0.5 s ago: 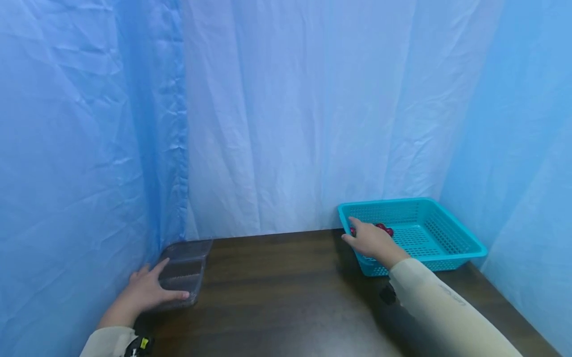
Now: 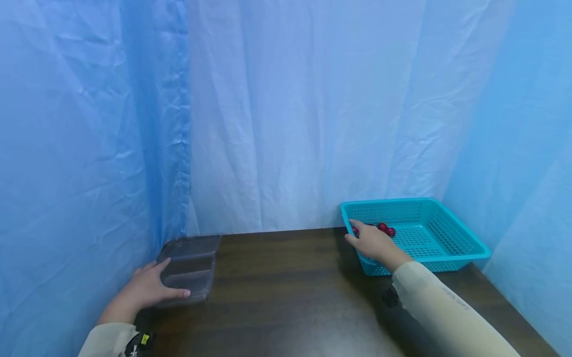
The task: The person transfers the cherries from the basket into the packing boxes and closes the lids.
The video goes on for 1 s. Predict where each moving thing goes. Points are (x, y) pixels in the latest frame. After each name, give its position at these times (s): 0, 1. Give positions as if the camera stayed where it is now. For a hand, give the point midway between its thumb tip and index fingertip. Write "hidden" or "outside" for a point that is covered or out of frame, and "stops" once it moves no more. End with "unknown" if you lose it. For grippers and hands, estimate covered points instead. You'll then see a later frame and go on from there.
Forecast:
clear plastic clamshell box: (189, 269) (232, 264)
left hand: (177, 273) (229, 270)

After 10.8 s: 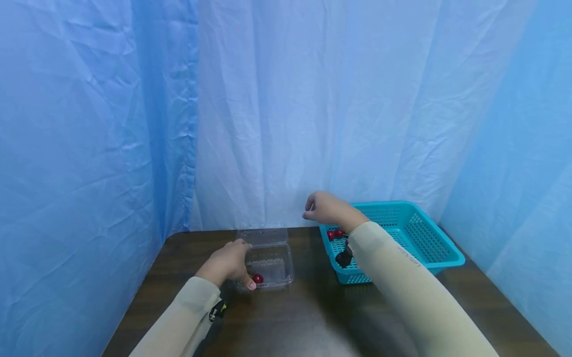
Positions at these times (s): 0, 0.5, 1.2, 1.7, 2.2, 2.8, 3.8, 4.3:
red cherry: (358, 231) (358, 231) (358, 231) (358, 231) (358, 233) (358, 234) (347, 222) (316, 213)
right hand: (302, 215) (335, 213) (350, 222) (352, 228) (354, 229) (353, 236) (344, 219) (310, 212)

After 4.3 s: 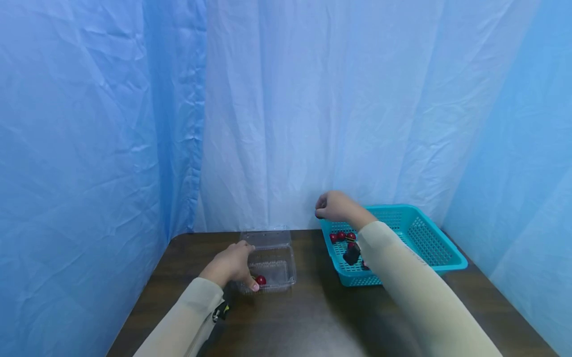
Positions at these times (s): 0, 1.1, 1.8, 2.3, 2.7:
red cherry: (319, 215) (264, 263) (260, 269) (257, 274) (257, 274)
right hand: (313, 214) (259, 264) (254, 271) (257, 265) (274, 241)

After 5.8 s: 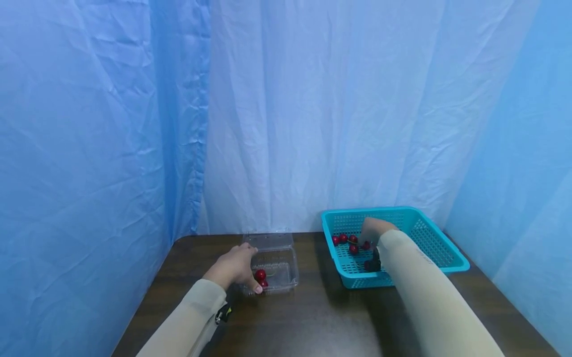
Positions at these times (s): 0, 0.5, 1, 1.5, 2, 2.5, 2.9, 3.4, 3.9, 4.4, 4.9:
red cherry: (366, 245) (359, 235) (343, 226) (311, 229) (283, 252) (271, 267) stops
right hand: (359, 243) (349, 233) (340, 224) (307, 226) (278, 253) (267, 269) (264, 274) (267, 264) (290, 231) (323, 215) (348, 220)

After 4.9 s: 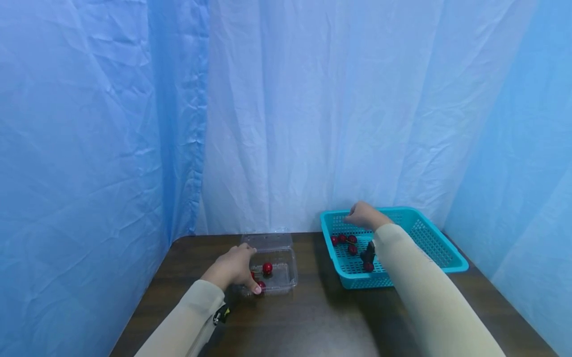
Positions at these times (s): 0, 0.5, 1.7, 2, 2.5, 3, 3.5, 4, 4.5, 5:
red cherry: (352, 239) (352, 239) (352, 240) (353, 241) (355, 242) (348, 232) (337, 224) (317, 222) (297, 233) (281, 250)
right hand: (346, 220) (347, 230) (347, 242) (346, 243) (349, 239) (346, 228) (332, 222) (312, 220) (292, 231) (275, 248)

